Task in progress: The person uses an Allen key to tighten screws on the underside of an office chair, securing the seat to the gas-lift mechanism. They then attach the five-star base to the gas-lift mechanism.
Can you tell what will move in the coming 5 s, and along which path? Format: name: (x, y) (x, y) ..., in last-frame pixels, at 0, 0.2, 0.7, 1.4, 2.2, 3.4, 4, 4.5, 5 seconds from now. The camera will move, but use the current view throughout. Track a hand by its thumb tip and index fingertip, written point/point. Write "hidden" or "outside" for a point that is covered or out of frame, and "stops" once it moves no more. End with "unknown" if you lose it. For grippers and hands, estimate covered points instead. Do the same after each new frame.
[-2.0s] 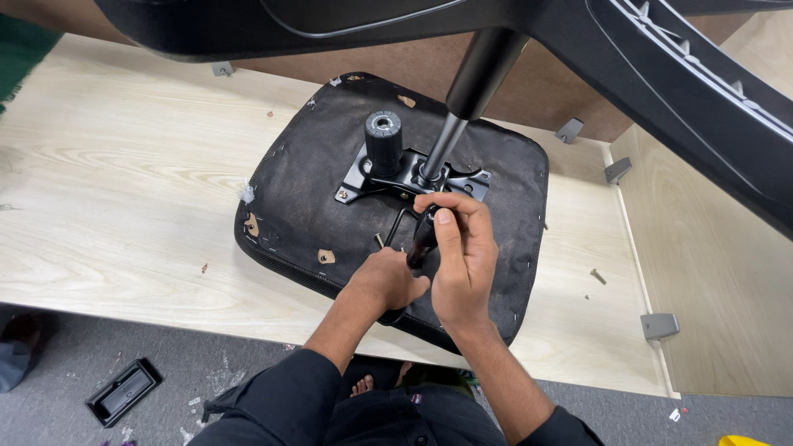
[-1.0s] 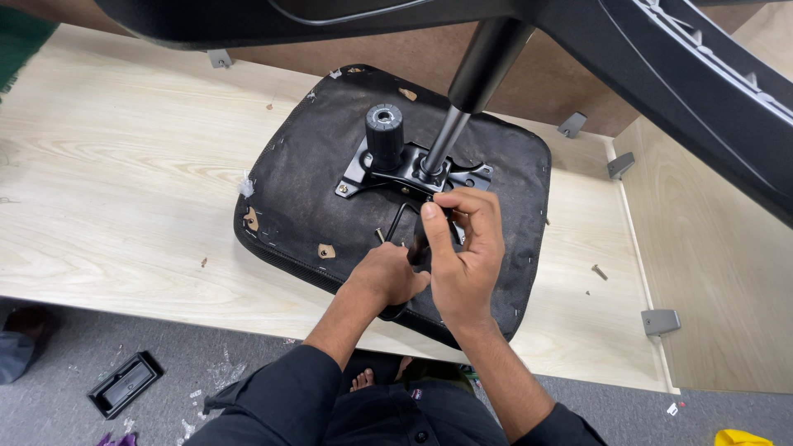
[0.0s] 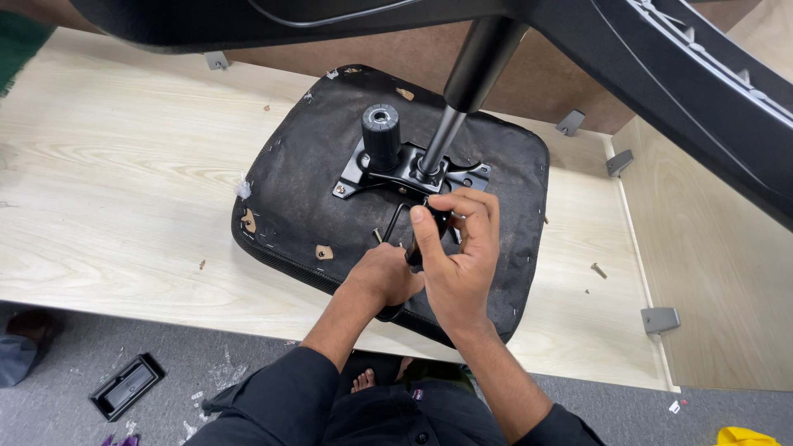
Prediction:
right hand: (421, 215)/(430, 205) (434, 214)/(433, 204) (425, 212)/(428, 201) (430, 210)/(431, 195) (438, 215)/(429, 197) (439, 210)/(429, 200) (433, 209)/(428, 199) (416, 211)/(427, 203) (441, 207)/(431, 196)

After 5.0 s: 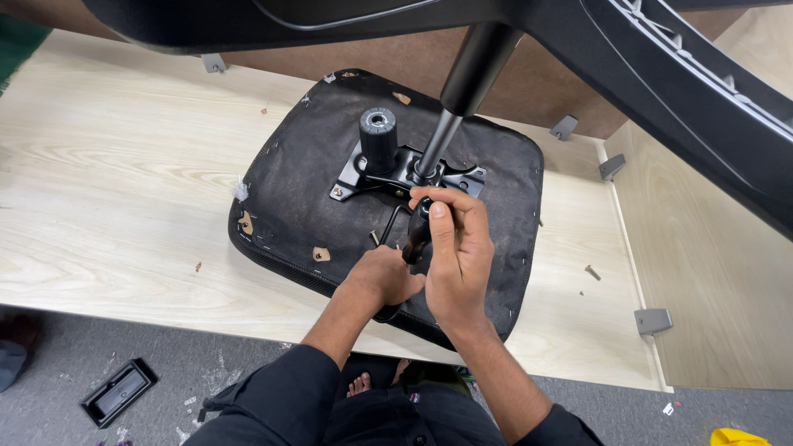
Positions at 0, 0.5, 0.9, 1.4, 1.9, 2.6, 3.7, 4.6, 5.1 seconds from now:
black-handled screwdriver: (418, 232) (417, 236) (400, 246) (441, 256) (494, 257) (615, 385) hidden (538, 252) (574, 248)
black five-star chair base: (567, 33) (567, 33) (567, 33) (567, 33) (567, 33) (567, 33) (567, 33) (567, 33) (551, 74)
left hand: (419, 281)/(403, 284) (420, 282)/(405, 286) (410, 279)/(406, 272) (408, 269)/(403, 269) (413, 274)/(402, 259) (524, 290)/(517, 276) (513, 307)/(497, 296) (455, 249)/(454, 241) (431, 235)/(431, 225)
right hand: (439, 210)/(429, 199) (433, 213)/(423, 202) (413, 208)/(405, 201) (456, 216)/(448, 212) (470, 236)/(466, 230) (533, 302)/(528, 290) (531, 276)/(535, 273) (592, 210)/(533, 216) (657, 221)/(569, 226)

